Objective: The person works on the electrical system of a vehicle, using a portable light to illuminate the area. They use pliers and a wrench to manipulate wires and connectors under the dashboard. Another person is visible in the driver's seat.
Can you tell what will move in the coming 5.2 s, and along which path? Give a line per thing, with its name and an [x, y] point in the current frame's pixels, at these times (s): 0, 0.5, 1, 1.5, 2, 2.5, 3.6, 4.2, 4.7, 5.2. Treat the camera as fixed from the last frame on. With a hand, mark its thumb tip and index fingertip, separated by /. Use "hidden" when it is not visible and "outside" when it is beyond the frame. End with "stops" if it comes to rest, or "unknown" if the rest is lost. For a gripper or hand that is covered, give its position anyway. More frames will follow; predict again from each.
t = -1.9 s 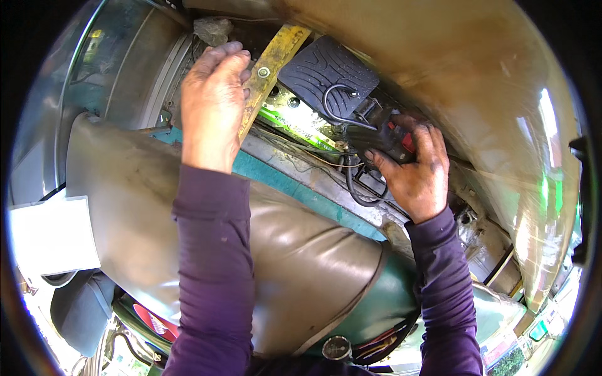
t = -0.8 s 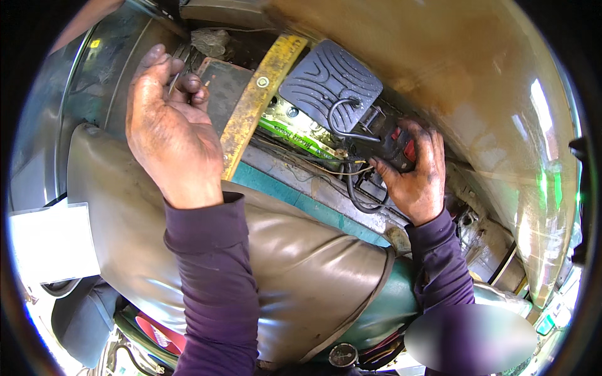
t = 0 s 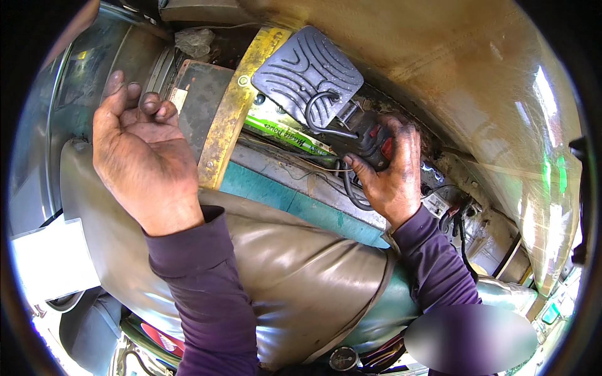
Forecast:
black portable LED work light: [334, 105] [354, 136] [401, 142] [405, 141] [397, 142] [397, 140] [398, 138] [388, 137] [392, 134] [399, 149]
left hand: [113, 91]/[122, 76] [168, 64]/[172, 53] [284, 132]/[272, 126] [333, 125]/[331, 111] [336, 118]/[336, 103] [331, 117]/[327, 101] [334, 111]/[323, 101] [313, 89]/[302, 86] [311, 88]/[306, 85] [328, 99]/[316, 104]
right hand: [351, 161]/[378, 118] [391, 184]/[400, 128] [419, 188]/[438, 145] [418, 178]/[439, 139] [414, 179]/[431, 139] [416, 177]/[433, 138] [417, 175]/[432, 137] [404, 179]/[422, 142] [401, 177]/[425, 142] [417, 188]/[433, 147]

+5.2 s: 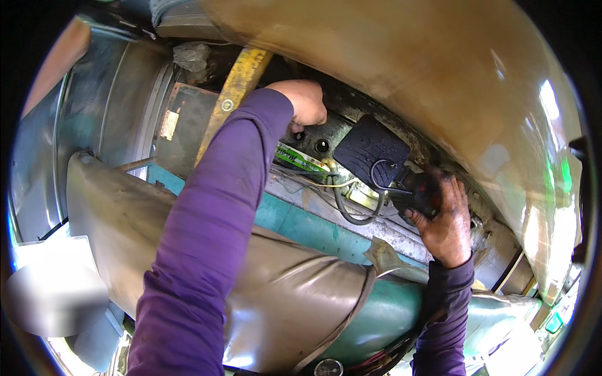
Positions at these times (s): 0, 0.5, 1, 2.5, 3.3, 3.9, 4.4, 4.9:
black portable LED work light: [393, 171] [405, 164] [399, 164] [409, 165] [398, 163] [384, 176] [368, 211] [370, 212]
left hand: [318, 118]/[307, 122] [347, 154]/[354, 142] [368, 151]/[367, 141] [340, 157]/[325, 143] [313, 143]/[302, 127] [306, 148]/[281, 133] [313, 124]/[286, 115] [316, 120]/[289, 116]
right hand: [412, 213]/[430, 170] [417, 205]/[438, 165] [413, 204]/[432, 167] [422, 199]/[442, 163] [411, 207]/[432, 166] [412, 220]/[423, 176] [399, 248]/[391, 219] [402, 247]/[401, 223]

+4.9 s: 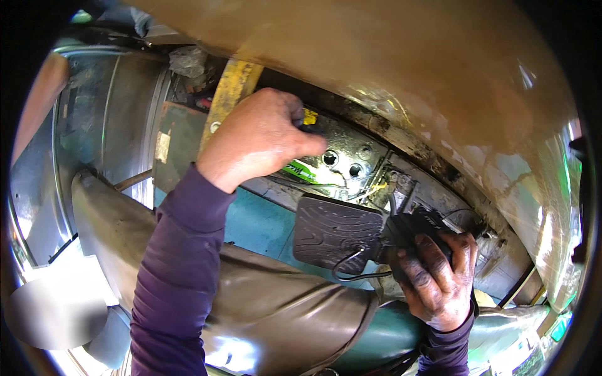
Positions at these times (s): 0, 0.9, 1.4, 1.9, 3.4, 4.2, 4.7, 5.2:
black portable LED work light: [376, 240] [411, 274] [378, 274] [421, 234] [452, 227] [450, 230] [442, 215] [440, 214]
left hand: [316, 141]/[287, 134] [329, 144]/[295, 135] [319, 146]/[287, 138] [337, 142]/[333, 112] [350, 160]/[338, 141] [346, 165]/[340, 134] [330, 150]/[327, 137] [335, 147]/[329, 129]
right hand: [407, 275]/[407, 257] [432, 307]/[449, 294] [413, 303]/[407, 287] [442, 273]/[479, 245] [457, 246]/[491, 217] [453, 250]/[486, 220] [455, 241]/[483, 212] [457, 245]/[484, 219]

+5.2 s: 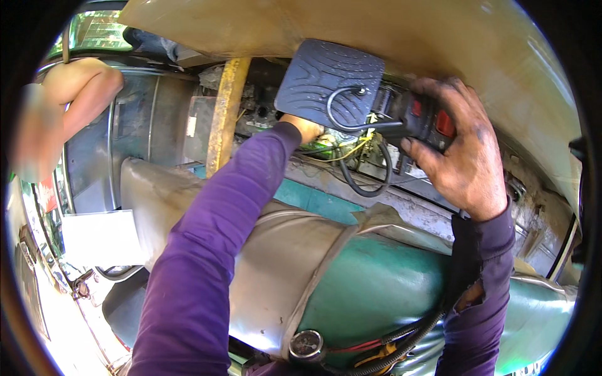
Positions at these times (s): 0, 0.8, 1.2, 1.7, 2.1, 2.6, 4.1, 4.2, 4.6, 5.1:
black portable LED work light: [367, 100] [369, 104] [364, 114] [393, 114] [381, 126] [325, 173] [456, 335] stops
left hand: [329, 118]/[324, 107] [330, 119]/[329, 105] [333, 114]/[330, 102] [326, 113]/[318, 95] [317, 120]/[307, 103] [248, 214]/[220, 192] [291, 348]/[295, 341] [293, 347]/[296, 339] [291, 336]/[287, 327] [273, 315]/[272, 310]
right hand: [419, 139]/[421, 90] [419, 139]/[419, 90] [419, 138]/[420, 89] [411, 134]/[415, 87] [404, 133]/[406, 86] [400, 151]/[400, 95] [451, 323]/[461, 315] [460, 319]/[462, 311] [459, 338]/[472, 335] outside

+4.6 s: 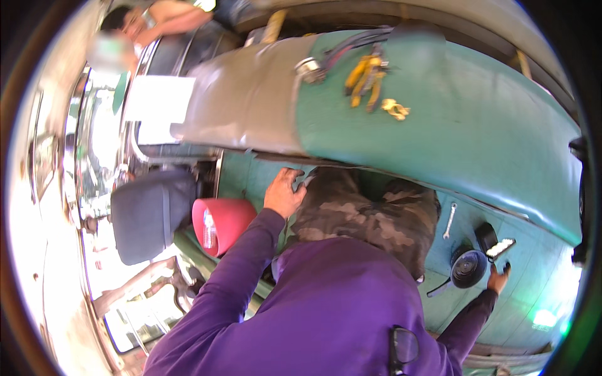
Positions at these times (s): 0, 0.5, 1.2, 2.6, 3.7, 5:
left hand: [300, 187]/[297, 177] [284, 237]/[284, 234] [245, 186]/[242, 182] [275, 185]/[269, 176] [243, 166]/[243, 160] [161, 174]/[167, 157]
right hand: [494, 265]/[508, 261] [495, 209]/[503, 201] [293, 197]/[290, 179] [394, 191]/[387, 179] [385, 210]/[394, 193] [365, 200]/[368, 189]

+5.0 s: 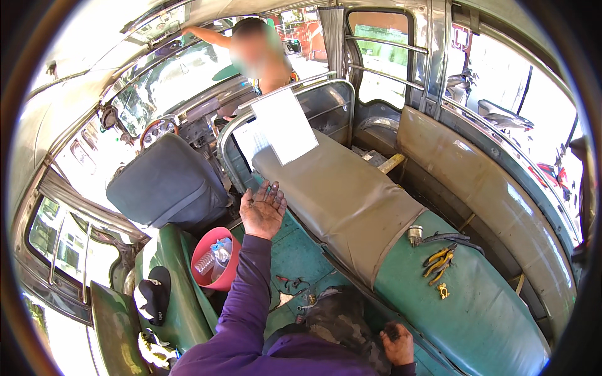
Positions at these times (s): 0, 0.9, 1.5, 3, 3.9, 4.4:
light blue rag with red trim: hidden hidden [214, 96] [391, 303] [365, 283] [400, 336]
left hand: [249, 189]/[267, 184] [246, 190]/[265, 184] [232, 159]/[241, 158] [416, 278]/[439, 302] [394, 288]/[413, 293] [416, 320]/[419, 332]
right hand: [383, 333]/[388, 327] [381, 336]/[387, 329] [381, 336]/[386, 331] [400, 308]/[419, 292] [413, 348]/[408, 328] [393, 352]/[420, 340]

